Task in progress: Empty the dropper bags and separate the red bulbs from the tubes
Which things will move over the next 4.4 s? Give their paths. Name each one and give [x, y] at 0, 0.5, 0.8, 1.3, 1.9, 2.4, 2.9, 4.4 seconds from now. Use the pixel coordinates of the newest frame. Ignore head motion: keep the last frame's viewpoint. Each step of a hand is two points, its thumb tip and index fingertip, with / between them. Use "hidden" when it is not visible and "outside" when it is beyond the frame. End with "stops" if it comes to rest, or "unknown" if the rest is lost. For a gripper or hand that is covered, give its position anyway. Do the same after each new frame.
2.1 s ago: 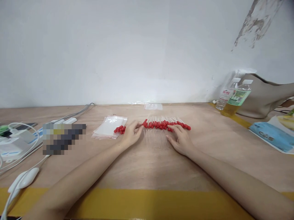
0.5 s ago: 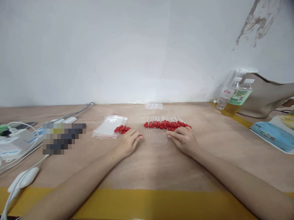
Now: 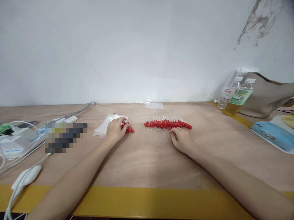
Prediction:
red rubber bulb: hidden hidden hidden [146, 119] [153, 137] [154, 137] [154, 141] [129, 125]
clear dropper tube: hidden hidden hidden [150, 117] [159, 137] [158, 137] [158, 142] [168, 136]
left hand: [127, 124]/[127, 120] [131, 128]/[127, 123] [137, 127]/[135, 123] [146, 120]/[146, 118] [151, 138]/[154, 136] [155, 138]/[158, 133] [153, 142]/[153, 141] [138, 130]/[135, 129]
right hand: [174, 135]/[171, 134] [166, 137]/[166, 134] [166, 137]/[166, 134] [166, 137]/[165, 133] [162, 140]/[157, 131] [161, 139]/[154, 135] [164, 141]/[158, 140] [167, 139]/[168, 136]

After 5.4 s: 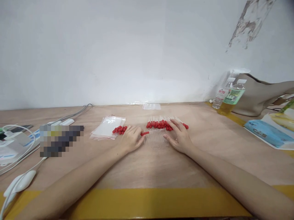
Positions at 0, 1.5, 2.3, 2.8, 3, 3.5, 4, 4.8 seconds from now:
red rubber bulb: [145, 133] [152, 140] [135, 128] [119, 122] [120, 125] hidden hidden hidden
clear dropper tube: [154, 131] [155, 140] [162, 133] [165, 135] hidden hidden hidden hidden
left hand: [145, 135]/[142, 135] [153, 144]/[155, 144] [134, 130]/[137, 131] [122, 123]/[122, 119] [124, 124]/[124, 124] [127, 125]/[128, 124] [127, 124]/[129, 123] [133, 124]/[134, 126]
right hand: [166, 135]/[167, 122] [160, 144]/[156, 143] [167, 134]/[164, 131] [167, 134]/[165, 135] [163, 138]/[162, 138] [160, 146]/[160, 140] [160, 144]/[160, 139] [160, 143]/[160, 139]

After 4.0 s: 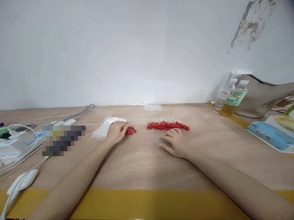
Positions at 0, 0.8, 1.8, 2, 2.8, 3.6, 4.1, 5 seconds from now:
red rubber bulb: hidden hidden [147, 125] [144, 123] [152, 141] [153, 142] [133, 128] [116, 126]
clear dropper tube: hidden hidden [149, 119] [149, 117] [159, 141] [156, 142] [165, 132] [164, 138]
left hand: [128, 125]/[129, 124] [133, 124]/[135, 126] [146, 119]/[145, 123] [142, 126]/[142, 127] [149, 142]/[150, 139] [154, 142]/[153, 143] [133, 128]/[135, 129] [120, 123]/[120, 121]
right hand: [160, 145]/[160, 140] [161, 144]/[161, 140] [165, 138]/[164, 135] [169, 133]/[168, 127] [162, 142]/[159, 138] [159, 143]/[156, 144] [169, 134]/[167, 133] [161, 140]/[162, 134]

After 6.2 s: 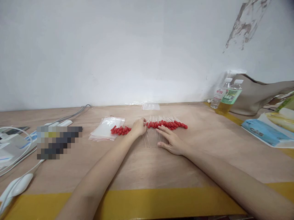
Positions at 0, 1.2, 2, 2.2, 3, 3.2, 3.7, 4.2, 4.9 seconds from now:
red rubber bulb: [146, 123] [151, 137] [153, 143] [152, 143] [132, 130] [122, 123] [106, 122] [106, 126] [109, 127]
clear dropper tube: [149, 119] [157, 138] [156, 142] [155, 143] [171, 130] [168, 130] [170, 135] hidden hidden
left hand: [145, 126]/[147, 122] [152, 142]/[154, 132] [153, 142]/[151, 144] [152, 142]/[150, 147] [133, 129]/[132, 138] [122, 121]/[124, 125] [105, 123]/[104, 119] [113, 125]/[109, 123] [123, 123]/[124, 121]
right hand: [158, 144]/[156, 130] [158, 139]/[154, 136] [161, 141]/[156, 143] [161, 142]/[156, 142] [174, 133]/[170, 131] [172, 131]/[169, 128] [174, 135]/[173, 135] [166, 140]/[167, 138] [166, 147]/[164, 135]

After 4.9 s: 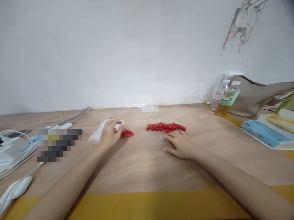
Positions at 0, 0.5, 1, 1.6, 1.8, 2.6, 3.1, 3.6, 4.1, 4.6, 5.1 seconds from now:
red rubber bulb: hidden hidden [152, 125] [153, 142] [153, 142] [152, 145] [150, 144] [131, 131] [112, 125] [112, 130] hidden
clear dropper tube: hidden hidden [156, 119] [159, 140] [159, 142] [155, 145] [156, 144] [164, 129] [167, 137] hidden hidden
left hand: [122, 126]/[122, 124] [156, 128]/[155, 129] [153, 125]/[155, 122] [146, 147]/[153, 143] [146, 145]/[153, 141] [152, 144]/[153, 145] [150, 145]/[152, 143] [129, 132]/[133, 131] [112, 126]/[110, 120] [118, 125]/[118, 123] [152, 129]/[153, 126]
right hand: [165, 150]/[163, 137] [169, 151]/[164, 139] [166, 148]/[161, 138] [161, 142]/[158, 137] [160, 143]/[158, 141] [159, 146]/[157, 147] [159, 146]/[157, 144] [170, 132]/[167, 129] [171, 137]/[169, 137] [162, 143]/[164, 138] [165, 137]/[163, 132]

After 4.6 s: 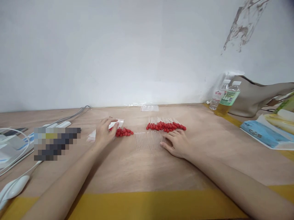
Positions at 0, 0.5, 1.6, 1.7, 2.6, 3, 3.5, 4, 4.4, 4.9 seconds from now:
red rubber bulb: hidden [150, 125] [151, 142] [151, 142] [151, 147] [121, 124] [109, 127] hidden hidden hidden
clear dropper tube: hidden [152, 119] [159, 141] [159, 141] [154, 146] [165, 129] [168, 136] hidden hidden hidden
dropper with red bulb: hidden hidden hidden hidden hidden hidden hidden [149, 125] [151, 124] [145, 120]
left hand: [118, 123]/[118, 122] [152, 128]/[153, 125] [147, 146]/[150, 142] [149, 147]/[152, 141] [151, 146]/[150, 147] [122, 125]/[124, 129] [114, 126]/[111, 123] [141, 129]/[140, 126] [153, 123]/[150, 122] [142, 122]/[141, 119]
right hand: [162, 143]/[164, 137] [165, 136]/[163, 131] [160, 142]/[155, 137] [160, 141]/[156, 139] [162, 146]/[155, 146] [170, 133]/[167, 128] [171, 136]/[169, 136] [163, 140]/[164, 136] [169, 133]/[171, 140] [169, 132]/[168, 128]

